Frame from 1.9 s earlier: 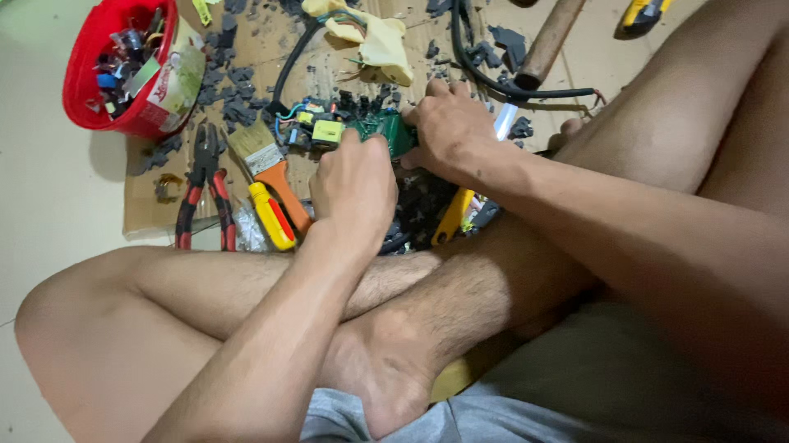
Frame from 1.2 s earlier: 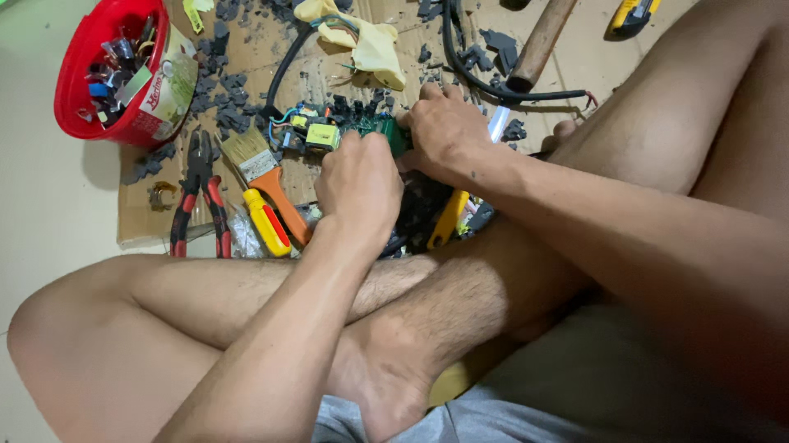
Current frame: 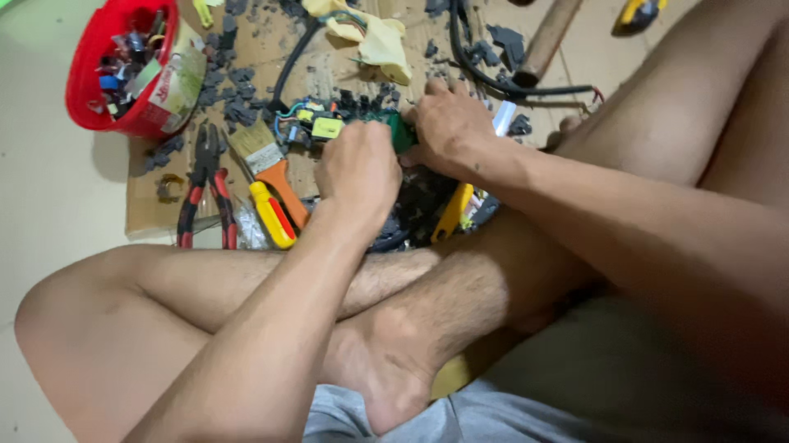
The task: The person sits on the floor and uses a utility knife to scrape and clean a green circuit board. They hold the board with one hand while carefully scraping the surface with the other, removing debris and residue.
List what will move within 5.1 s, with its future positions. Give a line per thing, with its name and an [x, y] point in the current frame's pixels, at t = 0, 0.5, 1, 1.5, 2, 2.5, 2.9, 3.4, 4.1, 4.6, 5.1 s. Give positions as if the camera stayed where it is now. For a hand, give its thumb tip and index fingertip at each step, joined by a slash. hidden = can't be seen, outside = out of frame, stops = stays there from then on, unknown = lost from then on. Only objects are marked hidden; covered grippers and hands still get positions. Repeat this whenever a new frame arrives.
green circuit board with cables: [390, 123] [382, 123] [389, 130] [389, 132] [385, 134] [387, 133] [382, 134] [378, 131] [376, 138] [382, 129] [374, 132]
small amber-handled screwdriver: hidden hidden hidden hidden hidden hidden [353, 152] [304, 185] [308, 129] [302, 133] [295, 137]
left hand: [377, 152]/[380, 150] [390, 171]/[383, 171] [365, 156]/[374, 159] [357, 163]/[362, 172] [356, 175]/[358, 170] [352, 171]/[355, 171] [342, 173]/[349, 158] [307, 183]/[306, 159] [308, 132]/[306, 130] [336, 100]/[334, 117] [289, 136]/[293, 136]
right hand: [402, 157]/[409, 126] [403, 157]/[408, 124] [400, 159]/[409, 124] [398, 161]/[409, 124] [402, 161]/[409, 130] [402, 158]/[408, 127] [395, 163]/[407, 122] [397, 161]/[414, 100] [385, 162]/[404, 104] [376, 163]/[398, 107] [382, 161]/[399, 111]

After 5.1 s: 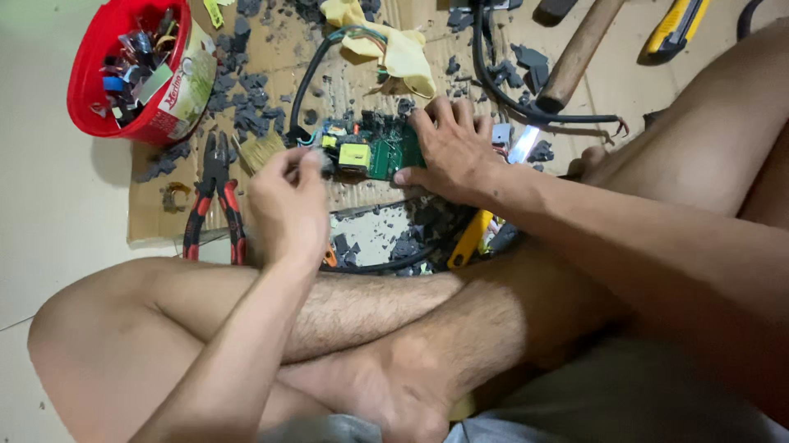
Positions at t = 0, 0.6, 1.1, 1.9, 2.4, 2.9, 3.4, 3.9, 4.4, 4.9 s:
green circuit board with cables: [392, 150] [399, 147] [393, 149] [391, 151] [385, 149] [375, 158] [378, 160] [376, 165] [378, 161] [380, 157]
small amber-handled screwdriver: [317, 161] hidden hidden hidden [317, 158] [302, 167] [313, 173] [326, 186] [334, 191] [341, 196]
left hand: [312, 162]/[314, 159] [354, 143]/[353, 139] [358, 153]/[346, 142] [352, 143]/[353, 152] [306, 153]/[311, 148] [297, 160]/[292, 162] [310, 178]/[317, 179] [317, 186]/[326, 189] [352, 156]/[356, 149] [326, 199]/[338, 194]
right hand: [398, 181]/[418, 130] [396, 180]/[416, 130] [394, 180]/[417, 132] [393, 180]/[416, 129] [396, 182]/[412, 128] [403, 185]/[402, 138] [403, 184]/[400, 145] [397, 184]/[401, 148] [420, 153]/[412, 161] [404, 186]/[413, 150]

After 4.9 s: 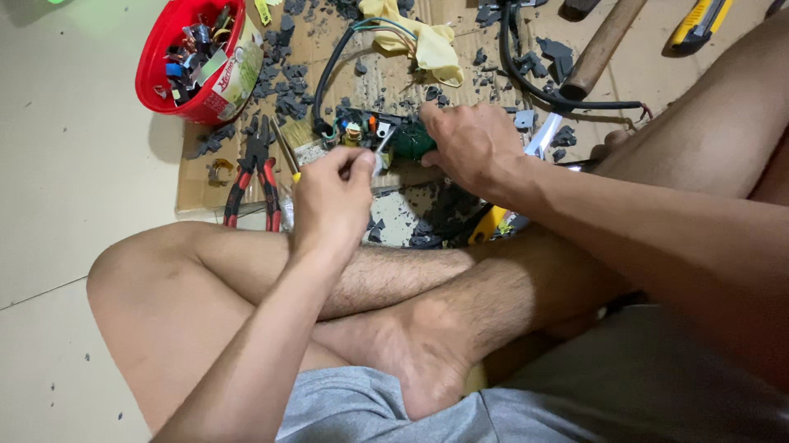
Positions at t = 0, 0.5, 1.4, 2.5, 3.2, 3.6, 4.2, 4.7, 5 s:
small amber-handled screwdriver: [374, 162] [381, 159] hidden [380, 140] [382, 130] [377, 143] [371, 158] [372, 158] [322, 164]
left hand: [361, 162]/[370, 162] [366, 153]/[374, 155] [351, 136]/[362, 143] [375, 137]/[384, 148] [376, 140]/[378, 144] [371, 143]/[370, 145] [361, 144]/[370, 157] [368, 150]/[374, 147] [314, 156]/[323, 159]
right hand: [431, 167]/[441, 133] [429, 166]/[434, 125] [427, 166]/[432, 120] [425, 163]/[439, 122] [429, 168]/[435, 124] [430, 165]/[433, 121] [429, 166]/[433, 125] [415, 186]/[449, 129] [401, 149]/[442, 106]

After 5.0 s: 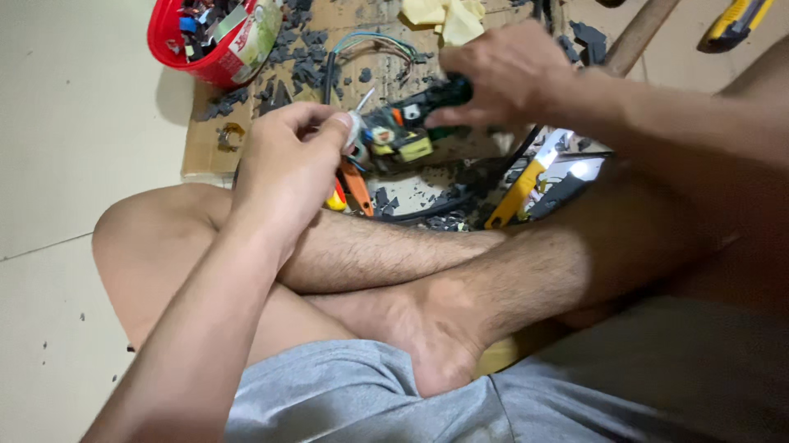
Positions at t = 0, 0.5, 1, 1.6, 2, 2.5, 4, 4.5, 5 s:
green circuit board with cables: [438, 103] [449, 106] [455, 105] [448, 99] [445, 103] [442, 107] [448, 126] [438, 118] [442, 118]
small amber-handled screwdriver: [351, 128] [357, 133] [373, 145] [379, 176] [395, 169] [398, 176] [362, 153] [379, 154] [395, 173]
left hand: [345, 117]/[351, 124] [390, 137]/[357, 127] [395, 156]/[376, 141] [395, 173]/[396, 171] [394, 174]/[404, 157] [398, 180]/[404, 164] [366, 156]/[369, 152] [399, 178]/[388, 151] [406, 167]/[411, 163]
right hand: [427, 124]/[472, 83] [449, 112]/[457, 69] [428, 117]/[493, 68] [443, 120]/[453, 107] [436, 134]/[447, 119] [436, 135]/[446, 117] [442, 151]/[492, 111] [424, 158]/[438, 124] [432, 139]/[441, 137]

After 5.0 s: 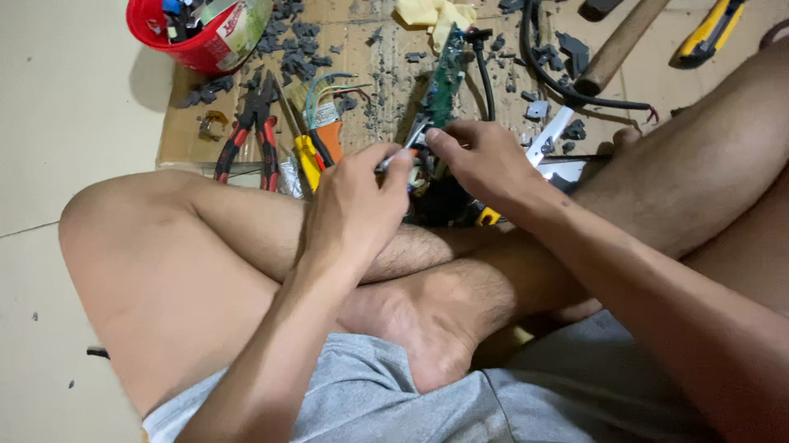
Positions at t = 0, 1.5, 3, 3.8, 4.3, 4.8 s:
small amber-handled screwdriver: [390, 161] [397, 163] [396, 163] [399, 119] [404, 124] [409, 128]
left hand: [402, 154]/[405, 154] [390, 163]/[399, 155] [394, 150]/[395, 146] [405, 120]/[411, 141] [403, 143]/[400, 135] [418, 142]/[407, 131]
right hand: [426, 131]/[432, 131] [432, 131]/[432, 147] [435, 128]/[433, 139] [434, 135]/[436, 146] [438, 129]/[436, 150] [422, 135]/[435, 143]

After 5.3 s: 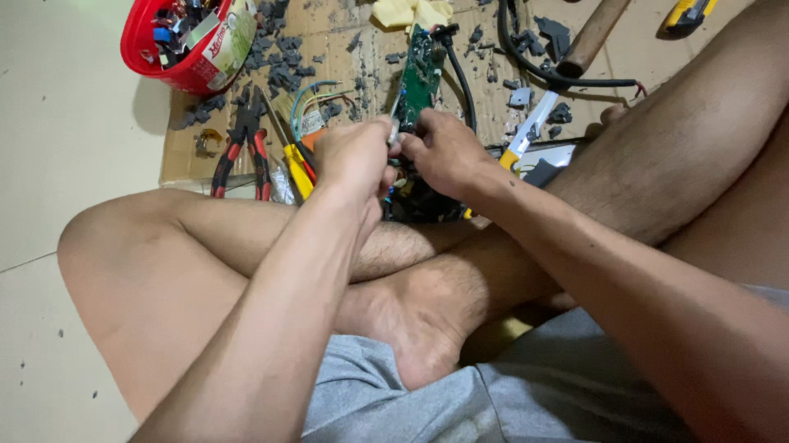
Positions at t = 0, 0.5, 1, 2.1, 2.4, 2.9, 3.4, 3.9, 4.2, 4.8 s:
green circuit board with cables: [414, 108] [408, 112] [413, 109] [416, 94] [418, 102] [411, 104] [385, 129] [400, 137] [398, 136] [439, 108]
small amber-handled screwdriver: [392, 133] [343, 93] [390, 65] [379, 102] stops
yellow-handled knife with long blade: [510, 155] [510, 155] [510, 155] [510, 155] [545, 112] [516, 135] [425, 24] [377, 117] [382, 138] [402, 141]
left hand: [388, 126]/[400, 131] [376, 77]/[368, 119] [413, 90]/[389, 72] [507, 107]/[507, 112] [516, 122]/[513, 129] [539, 126]/[507, 133] outside/[467, 13] [373, 133]/[373, 115] [373, 148]/[379, 132] [386, 156]/[401, 157]
right hand: [400, 134]/[414, 139] [396, 136]/[415, 148] [400, 136]/[420, 149] [393, 133]/[406, 137] [400, 125]/[421, 130] [388, 143]/[410, 147] [408, 117]/[387, 111] [416, 143]/[415, 161] [432, 162]/[410, 160] [437, 119]/[442, 132]

